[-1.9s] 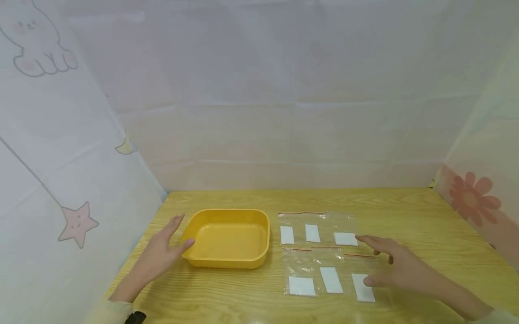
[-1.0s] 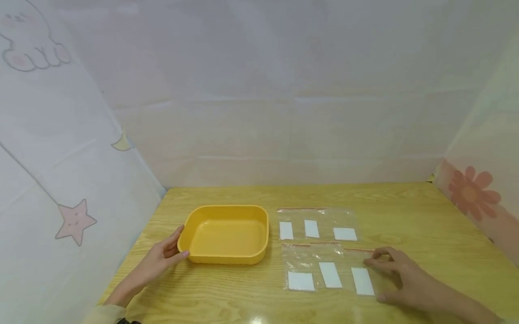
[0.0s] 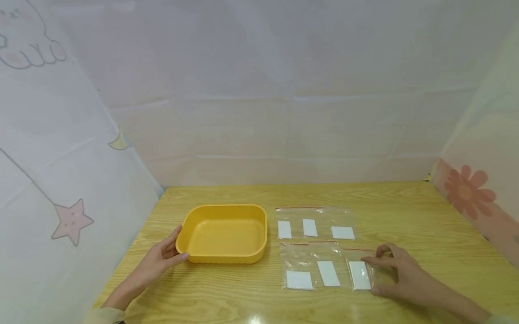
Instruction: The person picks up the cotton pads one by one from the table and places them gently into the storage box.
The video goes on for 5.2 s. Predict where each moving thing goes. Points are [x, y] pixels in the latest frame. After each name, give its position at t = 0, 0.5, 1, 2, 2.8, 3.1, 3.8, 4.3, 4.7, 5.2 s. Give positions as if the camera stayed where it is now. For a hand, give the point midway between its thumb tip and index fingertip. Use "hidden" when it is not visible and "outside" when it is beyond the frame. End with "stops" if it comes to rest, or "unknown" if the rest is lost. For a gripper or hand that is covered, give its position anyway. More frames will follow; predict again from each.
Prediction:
cotton pad in clear zip bag: [361, 269] [362, 270] [361, 268] [360, 256] [298, 214] [267, 209] [232, 221] [228, 231] [225, 235] [228, 238]
right hand: [372, 277] [374, 278] [372, 272] [370, 252] [305, 212] [274, 207] [233, 218] [228, 228] [230, 234] [239, 229]

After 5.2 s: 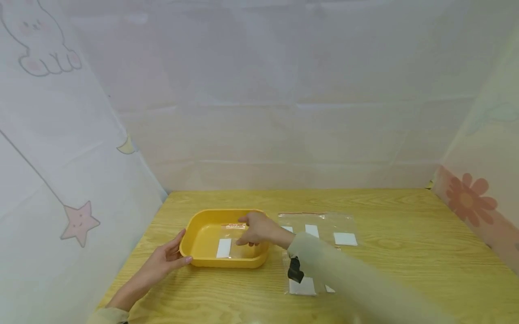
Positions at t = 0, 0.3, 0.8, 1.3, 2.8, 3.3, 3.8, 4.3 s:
right hand: [242, 233] [278, 221] [355, 234] [358, 238] [359, 236] [358, 232] [355, 231] [353, 226]

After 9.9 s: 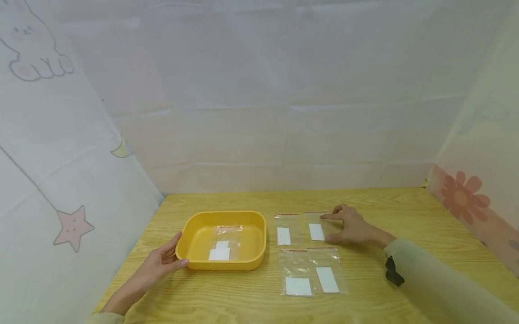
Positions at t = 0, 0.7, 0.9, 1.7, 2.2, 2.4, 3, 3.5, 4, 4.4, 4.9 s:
cotton pad in clear zip bag: [319, 227] [321, 227] [320, 227] [319, 228] [319, 229] [319, 229] [320, 225] [319, 216] [293, 207] [267, 207] [238, 224]
right hand: [329, 229] [330, 231] [329, 230] [327, 232] [327, 232] [327, 232] [328, 226] [327, 216] [304, 206] [276, 205] [244, 222]

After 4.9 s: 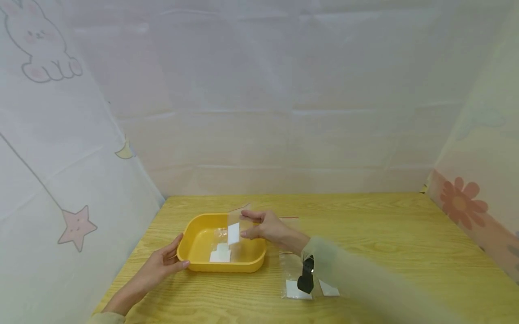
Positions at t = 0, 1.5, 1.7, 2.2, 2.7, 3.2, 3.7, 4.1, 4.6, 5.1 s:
cotton pad in clear zip bag: [239, 226] [226, 244] stops
cotton pad in clear zip bag: [328, 287] [328, 287] [328, 287] [328, 287] [330, 273] [330, 261] [328, 258] [330, 258] [331, 260] [338, 260]
right hand: [245, 224] [233, 245] [240, 242] [302, 238] [337, 279] [336, 261] [339, 262] [341, 265] [341, 261] [342, 258]

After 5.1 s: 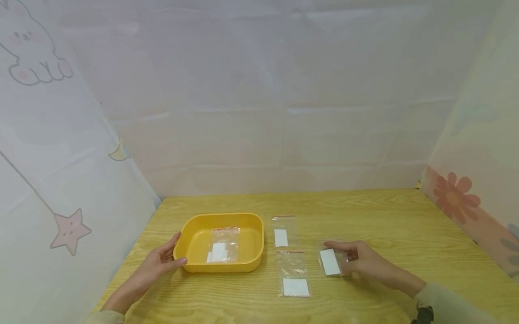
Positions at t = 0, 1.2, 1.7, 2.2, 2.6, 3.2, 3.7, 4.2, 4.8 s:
cotton pad in clear zip bag: [332, 257] [263, 222] [230, 229] [222, 240] [220, 245] stops
right hand: [337, 255] [268, 222] [234, 228] [224, 242] [224, 245] [229, 247] [239, 239] [291, 228] [307, 237]

